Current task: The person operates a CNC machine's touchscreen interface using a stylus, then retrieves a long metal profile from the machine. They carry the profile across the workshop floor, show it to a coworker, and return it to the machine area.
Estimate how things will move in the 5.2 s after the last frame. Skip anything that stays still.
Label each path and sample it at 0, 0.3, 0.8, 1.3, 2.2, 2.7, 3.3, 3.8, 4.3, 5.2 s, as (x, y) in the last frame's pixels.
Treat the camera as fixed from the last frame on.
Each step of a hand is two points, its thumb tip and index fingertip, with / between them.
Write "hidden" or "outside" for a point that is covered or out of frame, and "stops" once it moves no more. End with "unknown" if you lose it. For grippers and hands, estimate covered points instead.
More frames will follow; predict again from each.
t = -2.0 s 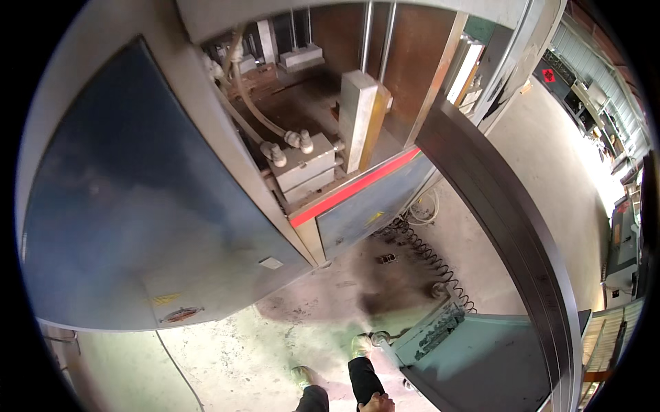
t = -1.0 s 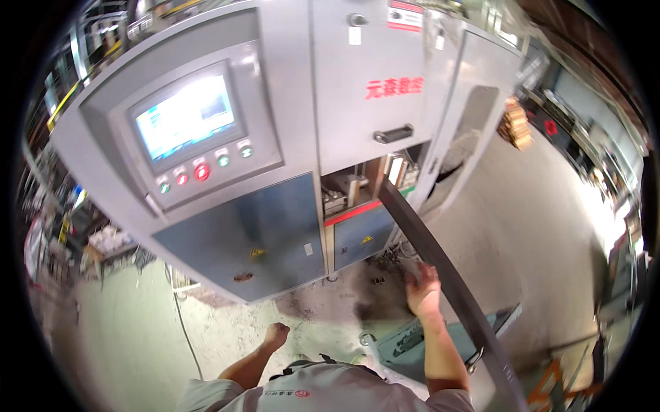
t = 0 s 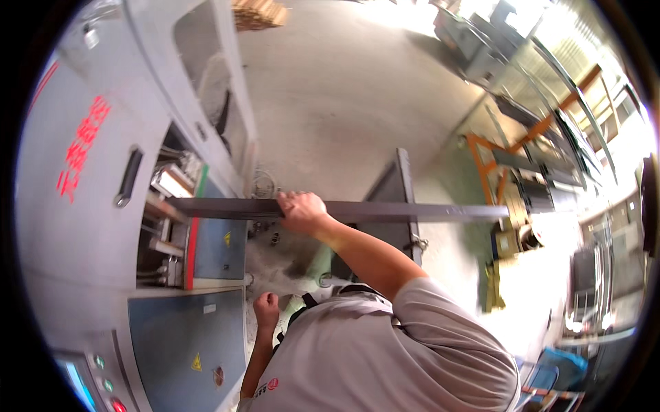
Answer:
long grey metal profile: (335, 211) (335, 217) (287, 208) (297, 209) (295, 212) (294, 210) (292, 212) (291, 215) (292, 230) (281, 239)
left hand: (273, 295)/(273, 297) (263, 282)/(260, 281) (43, 240)/(44, 246) unknown
right hand: (283, 219)/(285, 199) (281, 224)/(286, 208) (270, 224)/(271, 211) (270, 223)/(271, 215) (271, 226)/(270, 217) (269, 223)/(269, 217) (272, 224)/(269, 216) (269, 221)/(270, 216) (246, 208)/(254, 223) (225, 218)/(235, 226)

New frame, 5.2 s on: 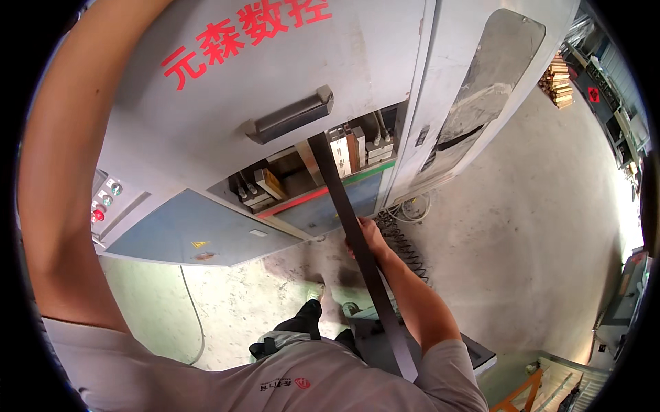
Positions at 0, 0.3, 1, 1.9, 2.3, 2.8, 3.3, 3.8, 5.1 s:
long grey metal profile: (368, 266) (370, 271) (389, 302) outside outside outside (388, 410) outside outside
right hand: (352, 216)/(350, 229) (383, 294)/(378, 304) (393, 352)/(391, 346) outside outside outside outside/(394, 390) unknown

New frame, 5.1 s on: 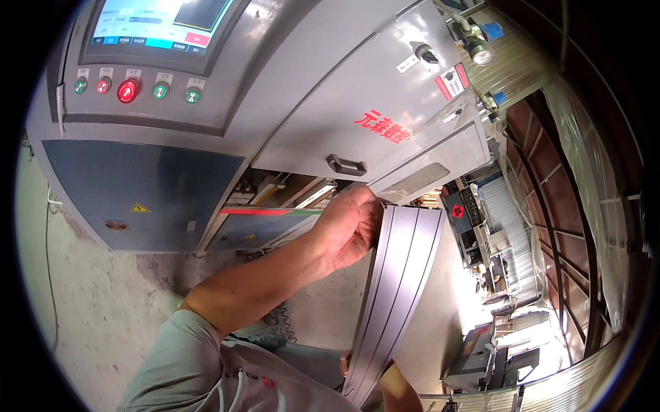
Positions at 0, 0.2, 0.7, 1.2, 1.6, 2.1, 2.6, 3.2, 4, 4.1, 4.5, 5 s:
long grey metal profile: (388, 314) (386, 313) (387, 316) (387, 315) (386, 318) (379, 315) (362, 312) (351, 312) (368, 317) (367, 321) (381, 319) (379, 317)
left hand: (378, 196)/(386, 201) (381, 197)/(388, 201) (381, 203)/(389, 204) (375, 200)/(393, 207) (378, 199)/(395, 205) (361, 196)/(380, 202) (336, 192)/(357, 201) (324, 188)/(349, 196) (373, 238)/(381, 221) (376, 240)/(384, 224) (378, 249)/(386, 233) (370, 245)/(380, 228)

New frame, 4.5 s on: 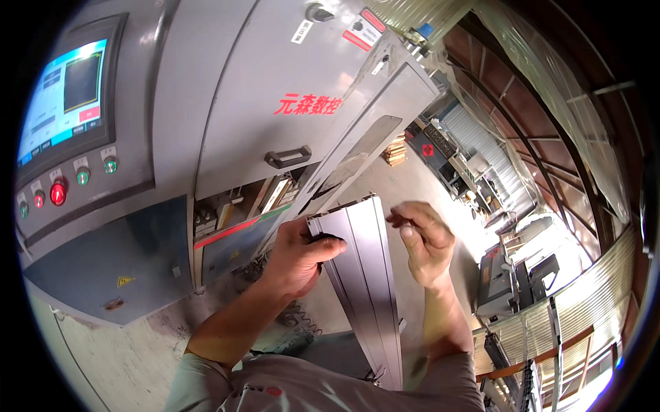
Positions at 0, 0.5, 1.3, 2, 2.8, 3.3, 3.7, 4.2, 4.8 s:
long grey metal profile: (371, 311) (368, 309) (353, 327) (340, 297) (316, 293) (296, 315) (309, 320) (274, 359) (213, 405)
left hand: (342, 242)/(345, 221) (332, 240)/(337, 217) (334, 239)/(338, 228) (309, 230)/(305, 222) (252, 233)/(253, 228) (223, 249)/(225, 245) (209, 251)/(211, 244) (151, 290)/(168, 274) unknown
right hand: (401, 228)/(401, 215) (378, 211)/(379, 198) (318, 264)/(307, 234) (378, 319)/(389, 299) (399, 357)/(409, 354) (405, 372)/(399, 371) (441, 372)/(436, 368) (400, 392)/(406, 391) outside

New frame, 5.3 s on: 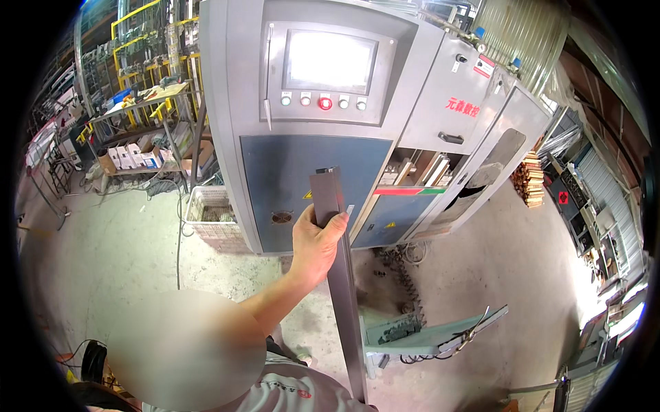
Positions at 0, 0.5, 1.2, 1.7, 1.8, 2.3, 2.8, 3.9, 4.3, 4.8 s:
long grey metal profile: (343, 294) (356, 245) (377, 193) (377, 172) (373, 174) (368, 171) (366, 172) (359, 138) stops
left hand: (345, 211)/(340, 207) (352, 190)/(355, 188) (369, 166)/(377, 166) (360, 145)/(363, 145) (354, 148)/(356, 148) (341, 149)/(352, 150) (345, 147)/(352, 148) (289, 152)/(294, 149) (239, 97)/(241, 91) (229, 40)/(236, 33)
right hand: (359, 384)/(362, 387) (351, 379)/(352, 384) (346, 324)/(371, 333) (348, 310)/(372, 309) (347, 313)/(370, 310) (366, 307)/(354, 306) (370, 311)/(355, 308) (352, 253)/(347, 258) (351, 143)/(363, 134) (356, 135)/(362, 118)

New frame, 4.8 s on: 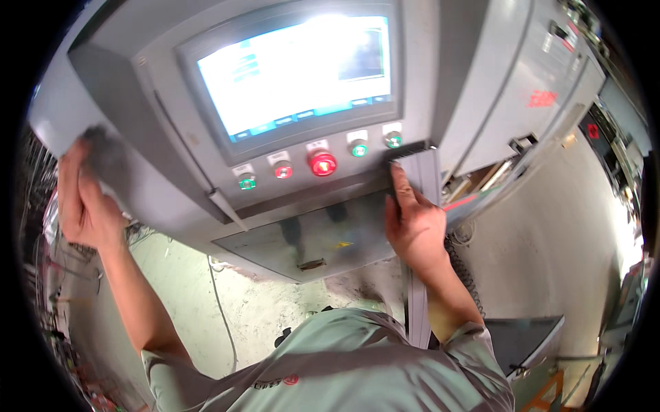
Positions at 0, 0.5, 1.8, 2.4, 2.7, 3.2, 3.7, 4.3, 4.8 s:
white tethered stylus: (228, 210) (228, 205) (298, 155) (296, 152) (296, 125) (298, 91) (285, 85) (284, 95) (283, 83)
left hand: (81, 165)/(82, 142) (63, 113)/(67, 87) unknown
right hand: (393, 201)/(399, 167) (233, 220)/(240, 209) (308, 173)/(303, 156) (310, 178)/(300, 162) (303, 161)/(293, 136) (306, 122)/(304, 86) (294, 114)/(288, 79) (295, 124)/(288, 91) (294, 111)/(285, 77)

